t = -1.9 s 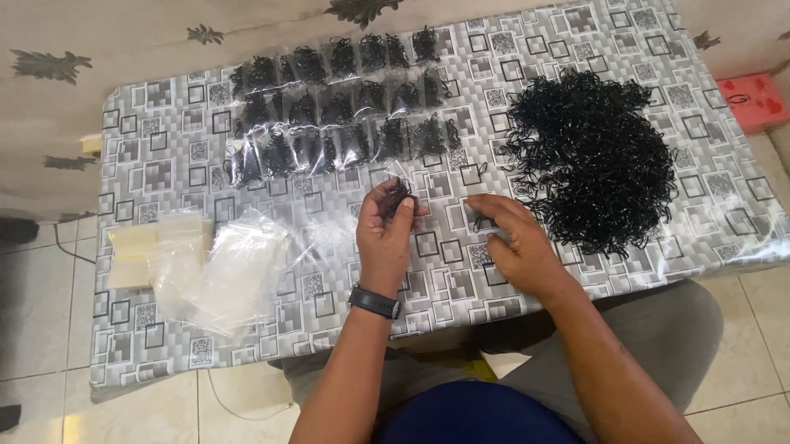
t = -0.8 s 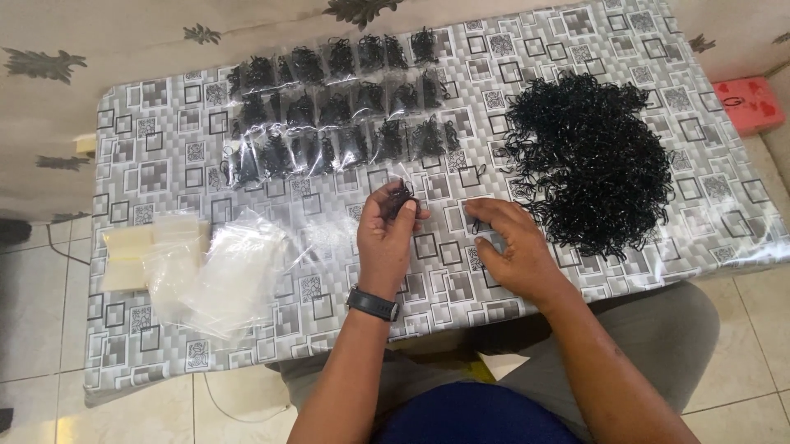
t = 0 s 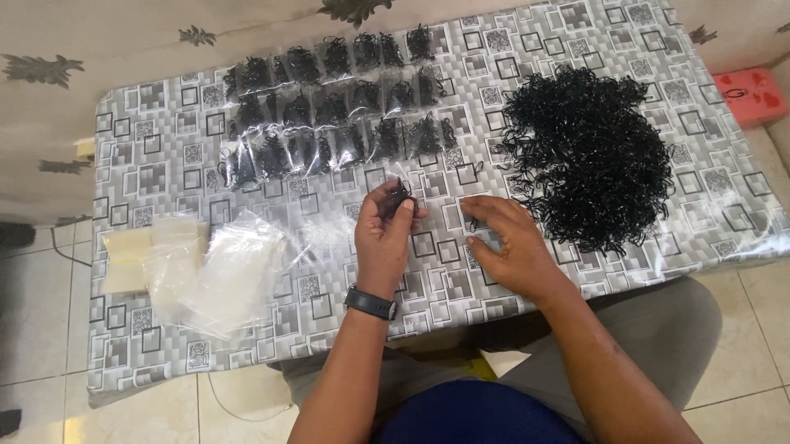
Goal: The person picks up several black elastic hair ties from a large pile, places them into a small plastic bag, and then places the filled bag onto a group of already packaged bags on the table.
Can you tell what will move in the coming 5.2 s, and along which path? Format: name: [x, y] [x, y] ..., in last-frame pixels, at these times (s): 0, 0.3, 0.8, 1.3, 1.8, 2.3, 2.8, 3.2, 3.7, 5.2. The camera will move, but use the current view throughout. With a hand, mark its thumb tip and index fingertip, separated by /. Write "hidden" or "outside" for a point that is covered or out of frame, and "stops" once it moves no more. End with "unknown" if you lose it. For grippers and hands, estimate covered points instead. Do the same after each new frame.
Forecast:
small clear bag of black hair ties: [395, 200] [395, 200] [395, 200] [395, 199] [396, 200] [395, 198] [398, 197] [409, 208] [416, 212] [437, 220]
left hand: [408, 205]/[398, 184] [408, 206]/[399, 185] [408, 206]/[398, 185] [408, 205]/[399, 185] [408, 206]/[398, 186] [408, 204]/[398, 184] [411, 204]/[401, 183] [422, 208]/[420, 204] [435, 220]/[426, 204] [453, 226]/[447, 201]
right hand: [473, 239]/[462, 211] [470, 240]/[459, 210] [466, 240]/[461, 212] [466, 240]/[460, 213] [464, 242]/[459, 212] [460, 237]/[456, 208] [458, 244]/[455, 211] [465, 235]/[461, 212] [525, 215]/[529, 200] [501, 185]/[490, 176]

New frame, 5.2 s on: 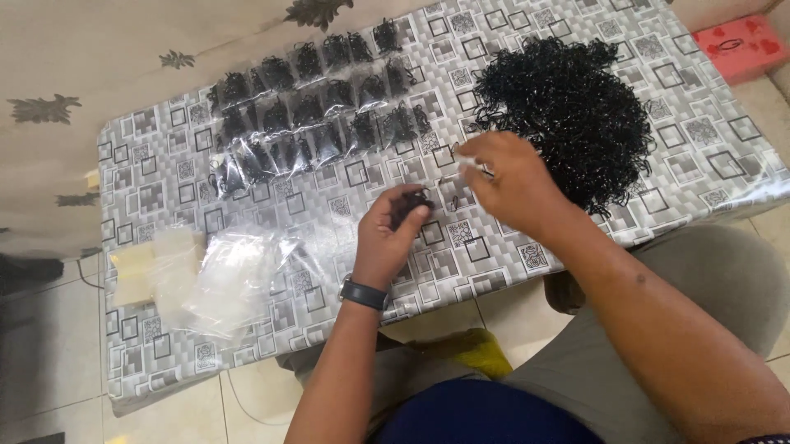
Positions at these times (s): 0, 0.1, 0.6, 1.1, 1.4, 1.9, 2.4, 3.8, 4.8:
small clear bag of black hair ties: [411, 206] [399, 200] [399, 187] [419, 202] [420, 204] [390, 190] [400, 198] [386, 187] [416, 205]
left hand: [427, 210]/[419, 186] [411, 201]/[410, 187] [408, 190]/[407, 183] [433, 211]/[431, 184] [434, 211]/[430, 185] [408, 199]/[395, 178] [411, 204]/[403, 189] [394, 192]/[389, 180] [432, 213]/[425, 188]
right hand: [469, 164]/[457, 157] [446, 198]/[439, 196] [511, 155]/[513, 141] [447, 166]/[441, 164] [442, 180]/[434, 179] [473, 186]/[468, 163] [486, 165]/[484, 151] [476, 171]/[471, 157] [430, 182]/[422, 182]

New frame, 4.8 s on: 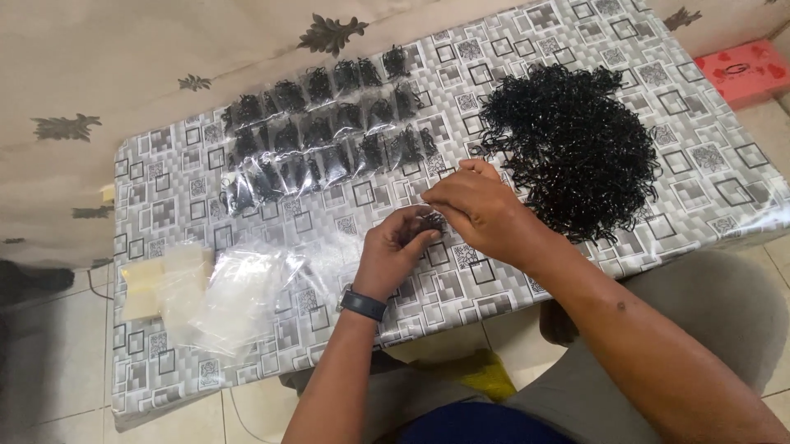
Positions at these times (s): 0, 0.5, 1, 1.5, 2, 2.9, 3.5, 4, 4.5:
small clear bag of black hair ties: [420, 223] [416, 222] [384, 206] [395, 210] [408, 219] [417, 225] [401, 218] [400, 217] [393, 217]
left hand: [436, 232]/[429, 207] [432, 227]/[425, 203] [395, 209]/[382, 187] [408, 218]/[391, 192] [425, 230]/[411, 196] [433, 236]/[423, 195] [415, 224]/[401, 195] [416, 225]/[401, 199] [404, 222]/[402, 206]
right hand: [434, 202]/[426, 202] [447, 198]/[433, 196] [444, 221]/[441, 205] [497, 185]/[491, 184] [488, 192]/[483, 193] [452, 191]/[430, 191] [440, 224]/[436, 213] [455, 220]/[449, 216] [445, 266]/[445, 235]

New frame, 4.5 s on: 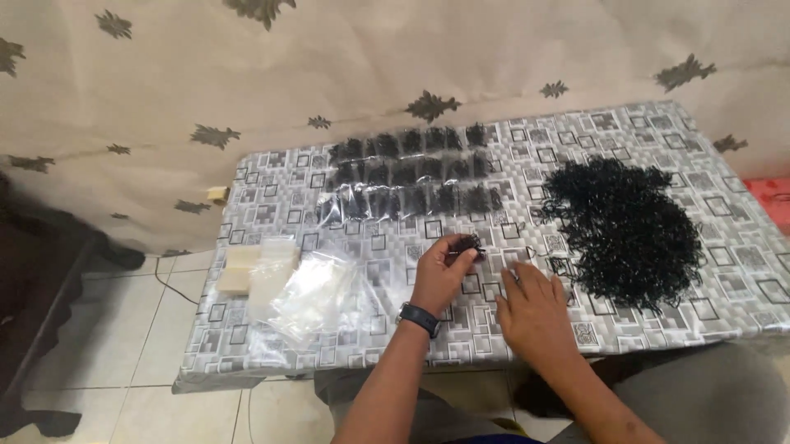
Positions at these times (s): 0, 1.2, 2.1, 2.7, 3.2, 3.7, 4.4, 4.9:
small clear bag of black hair ties: [464, 247] [447, 130] [439, 137] stops
empty small clear plastic bag: hidden hidden hidden hidden hidden hidden [322, 278] [336, 268]
left hand: [474, 251]/[473, 240] [445, 143]/[443, 113] [451, 160]/[430, 141] [523, 213]/[536, 200] [564, 330]/[581, 312] [458, 322]/[462, 299] [332, 311]/[322, 294] [332, 275]/[337, 264]
right hand: [500, 301]/[503, 274] [499, 297]/[500, 276] [499, 294]/[500, 273] [499, 296]/[502, 276] [498, 290]/[499, 270] [493, 286]/[498, 270] [501, 292]/[501, 271] [480, 289]/[476, 271]

